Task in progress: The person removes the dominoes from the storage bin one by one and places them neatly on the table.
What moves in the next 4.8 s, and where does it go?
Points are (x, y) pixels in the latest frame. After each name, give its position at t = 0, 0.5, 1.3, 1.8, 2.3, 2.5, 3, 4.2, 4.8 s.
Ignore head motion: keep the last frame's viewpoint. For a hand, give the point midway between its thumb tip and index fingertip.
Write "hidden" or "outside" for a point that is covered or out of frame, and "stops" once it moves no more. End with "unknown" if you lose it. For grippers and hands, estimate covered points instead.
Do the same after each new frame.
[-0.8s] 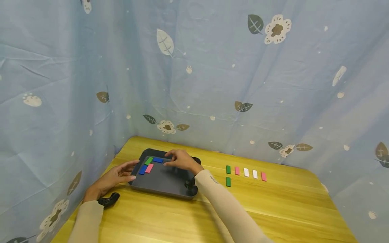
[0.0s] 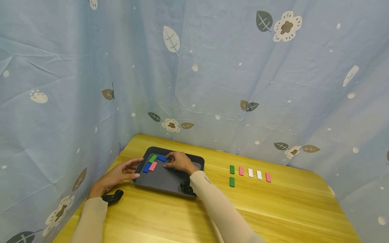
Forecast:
blue domino: (162, 159) (162, 159) (164, 160) (165, 161) (166, 162) (167, 162) (175, 158) (208, 160) (224, 165)
right hand: (162, 162) (161, 161) (160, 161) (162, 163) (163, 163) (164, 163) (172, 160) (205, 161) (221, 166)

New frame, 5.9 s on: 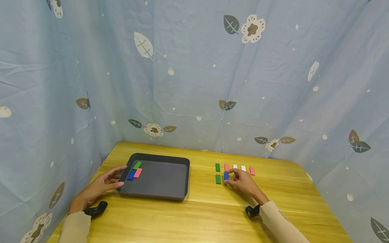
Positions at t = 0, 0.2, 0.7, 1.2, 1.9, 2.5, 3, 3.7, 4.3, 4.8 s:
right hand: (224, 178) (225, 180) (226, 181) (226, 181) (220, 169) (198, 161) (178, 159) (154, 162) (146, 164) (142, 167)

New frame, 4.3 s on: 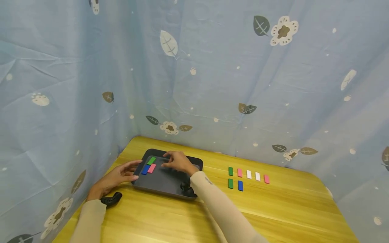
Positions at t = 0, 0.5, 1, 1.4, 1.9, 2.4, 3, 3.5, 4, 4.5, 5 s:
pink domino: (151, 168) (151, 168) (152, 168) (153, 166) (156, 165) (163, 162) (179, 160) (192, 161) (206, 162) (220, 165) (233, 171)
right hand: (160, 161) (156, 163) (152, 168) (151, 168) (153, 165) (161, 163) (177, 162) (190, 162) (204, 163) (218, 166) (231, 172)

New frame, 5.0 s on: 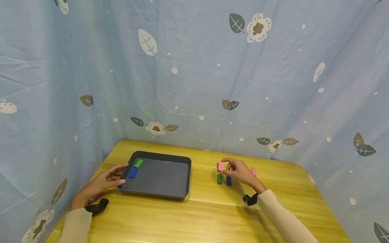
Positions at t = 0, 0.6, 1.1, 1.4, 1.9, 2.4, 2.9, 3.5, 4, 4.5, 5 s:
pink domino: (221, 166) (234, 175) (239, 179) stops
right hand: (219, 167) (233, 176) (238, 181) (239, 182) (239, 183) (237, 180) (228, 168) (204, 159) (184, 157) (164, 158) (151, 161)

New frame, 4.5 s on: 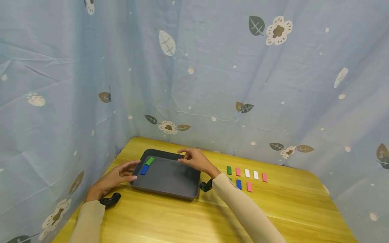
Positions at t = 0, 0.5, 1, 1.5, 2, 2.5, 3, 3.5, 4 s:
green domino: (150, 161) (150, 161) (150, 161) (150, 161) (150, 160) (150, 161) (153, 161) (162, 157) (182, 156)
right hand: (176, 157) (162, 159) (154, 162) (151, 163) (149, 160) (149, 162) (152, 161) (161, 159) (180, 158)

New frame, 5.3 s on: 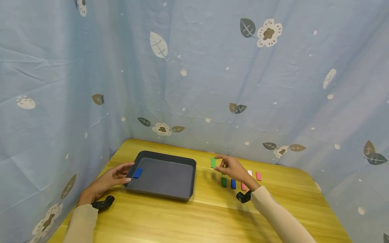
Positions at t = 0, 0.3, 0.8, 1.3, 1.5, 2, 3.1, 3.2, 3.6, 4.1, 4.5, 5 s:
green domino: (213, 163) (221, 164) (233, 168) (243, 174) (247, 176) (254, 182) (253, 186) stops
right hand: (212, 163) (220, 165) (231, 170) (242, 176) (246, 178) (253, 183) (253, 186) (253, 187) (253, 185) (243, 175) (229, 168) (208, 163)

